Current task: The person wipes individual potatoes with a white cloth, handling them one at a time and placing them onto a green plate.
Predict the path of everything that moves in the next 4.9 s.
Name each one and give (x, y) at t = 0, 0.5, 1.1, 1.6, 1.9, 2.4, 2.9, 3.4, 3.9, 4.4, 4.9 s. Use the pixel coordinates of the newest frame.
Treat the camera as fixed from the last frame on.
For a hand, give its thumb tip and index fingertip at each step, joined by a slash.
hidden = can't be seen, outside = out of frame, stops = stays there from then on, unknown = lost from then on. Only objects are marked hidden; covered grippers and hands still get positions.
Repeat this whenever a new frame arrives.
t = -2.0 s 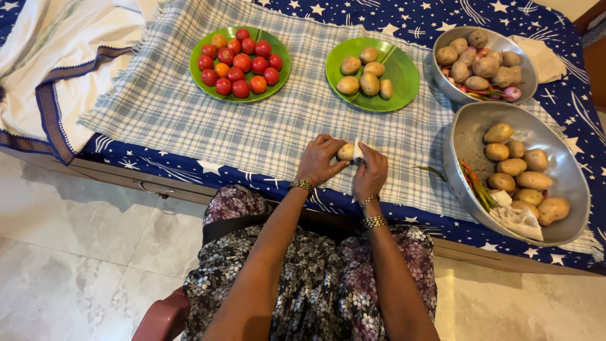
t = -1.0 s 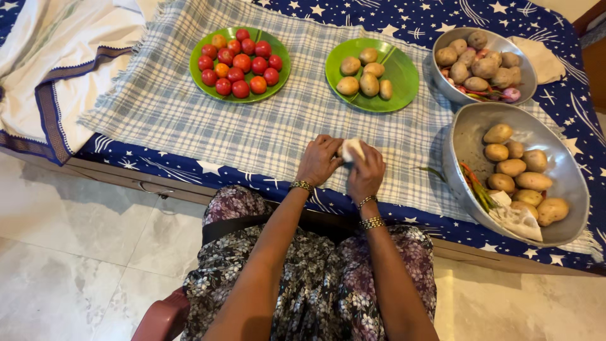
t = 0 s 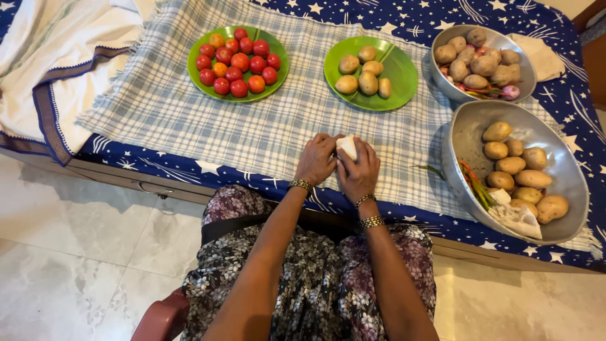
right hand: (340, 162)/(340, 150) (351, 160)/(352, 147) (352, 159)/(353, 143) (342, 159)/(344, 146) (356, 157)/(358, 141) (354, 158)/(355, 141) (350, 159)/(351, 144) (351, 161)/(350, 145) (353, 159)/(355, 144) stops

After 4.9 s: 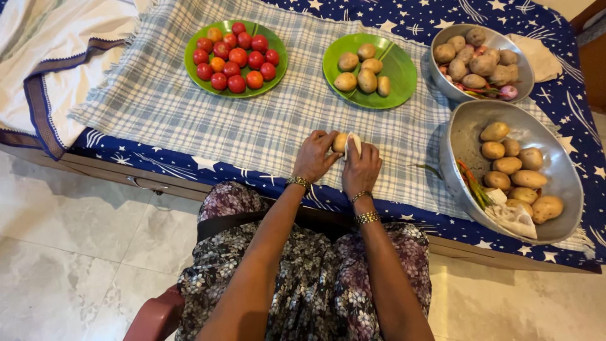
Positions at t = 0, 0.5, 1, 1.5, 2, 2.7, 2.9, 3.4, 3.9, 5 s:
right hand: (349, 153)/(351, 138) (351, 155)/(352, 138) (350, 156)/(352, 141) (352, 157)/(354, 144) (346, 160)/(346, 149) (351, 157)/(353, 144) (347, 158)/(349, 144) stops

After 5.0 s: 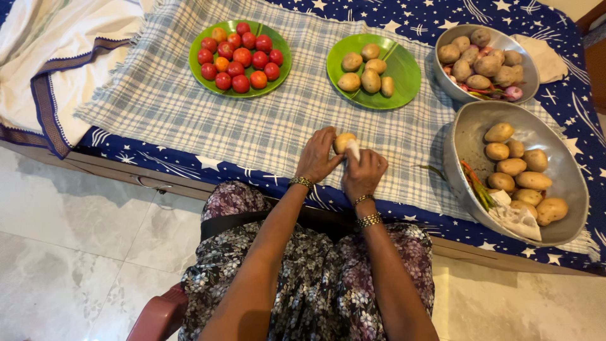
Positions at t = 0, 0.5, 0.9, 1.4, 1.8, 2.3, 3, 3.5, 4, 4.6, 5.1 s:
left hand: (343, 156)/(335, 131) (343, 157)/(342, 130) (343, 161)/(344, 131) (343, 161)/(338, 134) (342, 157)/(342, 129) (341, 158)/(348, 130) (344, 158)/(346, 131) stops

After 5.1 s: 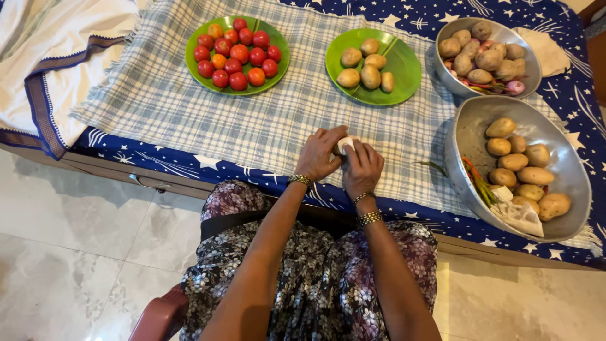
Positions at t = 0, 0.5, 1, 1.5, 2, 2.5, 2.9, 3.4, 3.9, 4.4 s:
small white wiping cloth: (346, 145) (351, 143) (349, 144) (353, 145) (357, 146) (362, 145) (360, 145) (360, 145) (357, 145) (354, 146)
right hand: (352, 157)/(348, 146) (352, 155)/(350, 144) (348, 156)/(348, 146) (355, 157)/(353, 143) (359, 158)/(357, 143) stops

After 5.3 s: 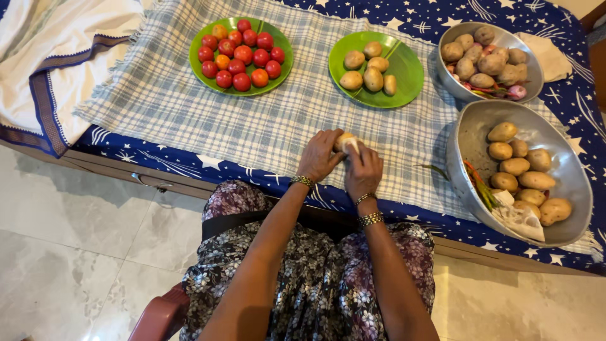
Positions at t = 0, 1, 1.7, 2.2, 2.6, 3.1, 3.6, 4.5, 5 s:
right hand: (350, 158)/(350, 144) (351, 157)/(350, 142) (358, 158)/(358, 142) (355, 157)/(352, 144) (357, 155)/(355, 140) (360, 159)/(356, 141) (360, 151)/(362, 138) (364, 155)/(363, 141) (363, 156)/(363, 142)

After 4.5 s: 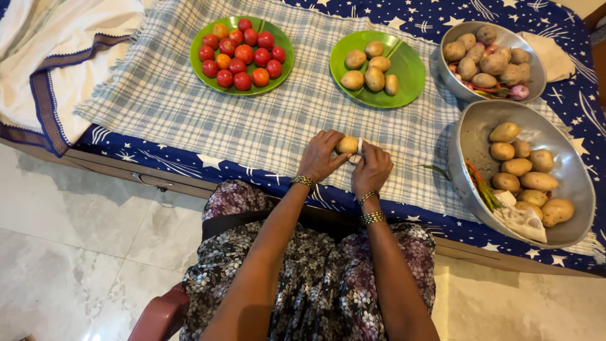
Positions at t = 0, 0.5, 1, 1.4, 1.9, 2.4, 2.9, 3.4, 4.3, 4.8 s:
right hand: (364, 156)/(362, 141) (363, 156)/(362, 142) (363, 157)/(363, 143) (360, 155)/(360, 140) (362, 157)/(362, 142) (361, 158)/(361, 142) (362, 157)/(359, 139) (364, 156)/(358, 141) (358, 158)/(352, 142) (371, 151)/(374, 134)

